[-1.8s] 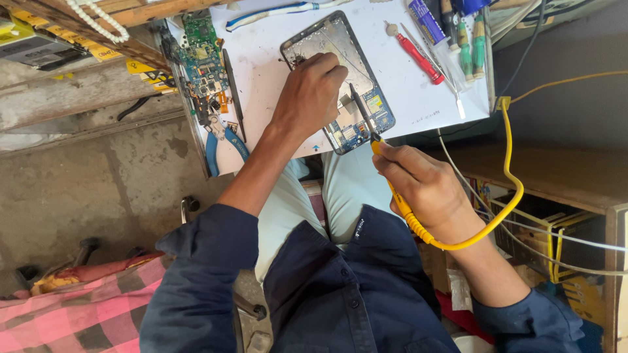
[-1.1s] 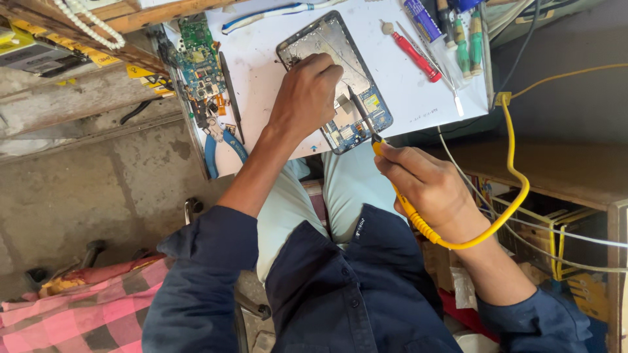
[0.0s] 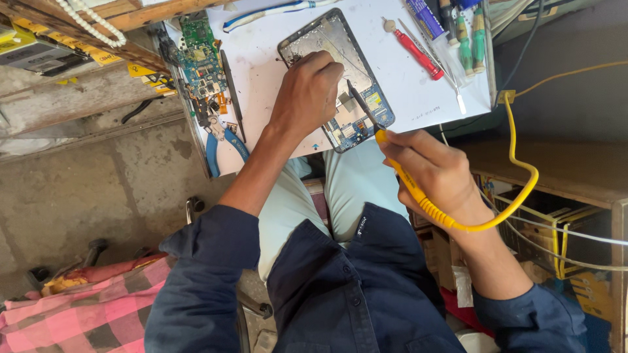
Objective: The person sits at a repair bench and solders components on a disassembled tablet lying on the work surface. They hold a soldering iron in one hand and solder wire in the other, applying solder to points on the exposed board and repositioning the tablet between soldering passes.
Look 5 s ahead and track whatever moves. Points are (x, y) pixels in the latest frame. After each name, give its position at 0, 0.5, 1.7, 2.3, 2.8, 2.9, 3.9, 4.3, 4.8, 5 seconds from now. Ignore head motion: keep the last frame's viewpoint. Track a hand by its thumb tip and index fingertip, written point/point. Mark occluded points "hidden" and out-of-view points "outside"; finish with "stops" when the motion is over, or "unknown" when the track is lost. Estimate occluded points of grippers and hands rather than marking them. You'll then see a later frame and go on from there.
yellow soldering iron: (390, 151) (395, 137) (402, 139) (401, 138) (401, 139) (401, 139) (410, 97) (406, 110) (407, 131) (408, 131)
right hand: (397, 164)/(385, 145) (398, 153)/(381, 123) (413, 149)/(389, 124) (406, 146)/(391, 123) (412, 150)/(389, 123) (412, 150)/(388, 124) (391, 98)/(399, 87) (394, 115)/(398, 101) (396, 138)/(392, 116) (397, 138)/(396, 118)

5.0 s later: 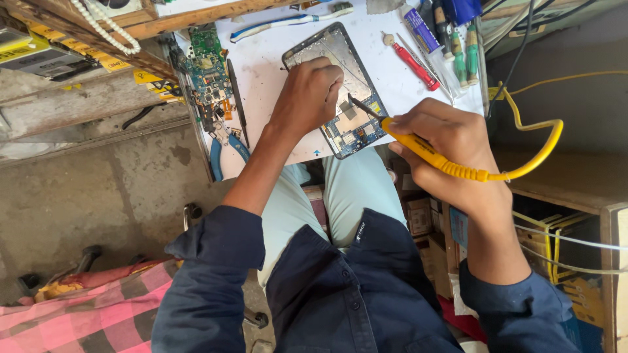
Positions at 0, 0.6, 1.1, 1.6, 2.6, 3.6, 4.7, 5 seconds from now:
yellow soldering iron: (406, 138) (405, 141) (377, 162) (377, 162) (443, 146) (448, 312) (307, 262) (358, 280)
thin solder wire: hidden hidden (333, 84) (334, 83) (328, 83) (289, 130) (279, 125) (277, 123)
left hand: (334, 82)/(332, 87) (333, 83)/(331, 88) (334, 83)/(330, 86) (333, 84)/(328, 87) (337, 78)/(337, 78) (303, 114)/(304, 106) (294, 111)/(294, 106) (291, 110)/(292, 103)
right hand: (396, 144)/(394, 125) (397, 146)/(395, 129) (392, 188)/(372, 160) (390, 191)/(370, 163) (433, 147)/(442, 135) (474, 283)/(445, 287) (434, 303)/(405, 290) (399, 297)/(392, 282)

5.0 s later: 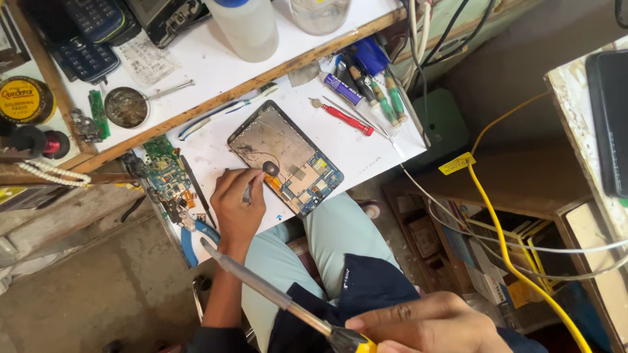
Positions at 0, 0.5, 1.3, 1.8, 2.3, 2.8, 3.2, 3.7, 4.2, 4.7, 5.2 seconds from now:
yellow soldering iron: (345, 338) (342, 332) (385, 308) (406, 193) (391, 204) (396, 197) (389, 197) stops
thin solder wire: (248, 191) (247, 190) (259, 186) (276, 176) (284, 162) (284, 158) (285, 156) (282, 152) (280, 145) (283, 143) (284, 141)
left hand: (259, 175)/(258, 170) (258, 174)/(257, 169) (268, 171)/(266, 167) (282, 165)/(283, 158) (293, 155)/(292, 151) (294, 151)/(293, 147) (296, 149)/(293, 146) (291, 146)/(290, 142) (278, 145)/(273, 142) (281, 143)/(276, 142) (283, 142)/(276, 141)
right hand: (389, 349)/(381, 333) (382, 337)/(372, 324) (410, 266)/(427, 266) (401, 199)/(403, 185) (389, 212)/(379, 199) (394, 204)/(385, 189) (388, 206)/(379, 191) (391, 202)/(383, 188) (388, 205)/(381, 190) (384, 204)/(375, 188) (390, 206)/(381, 192)

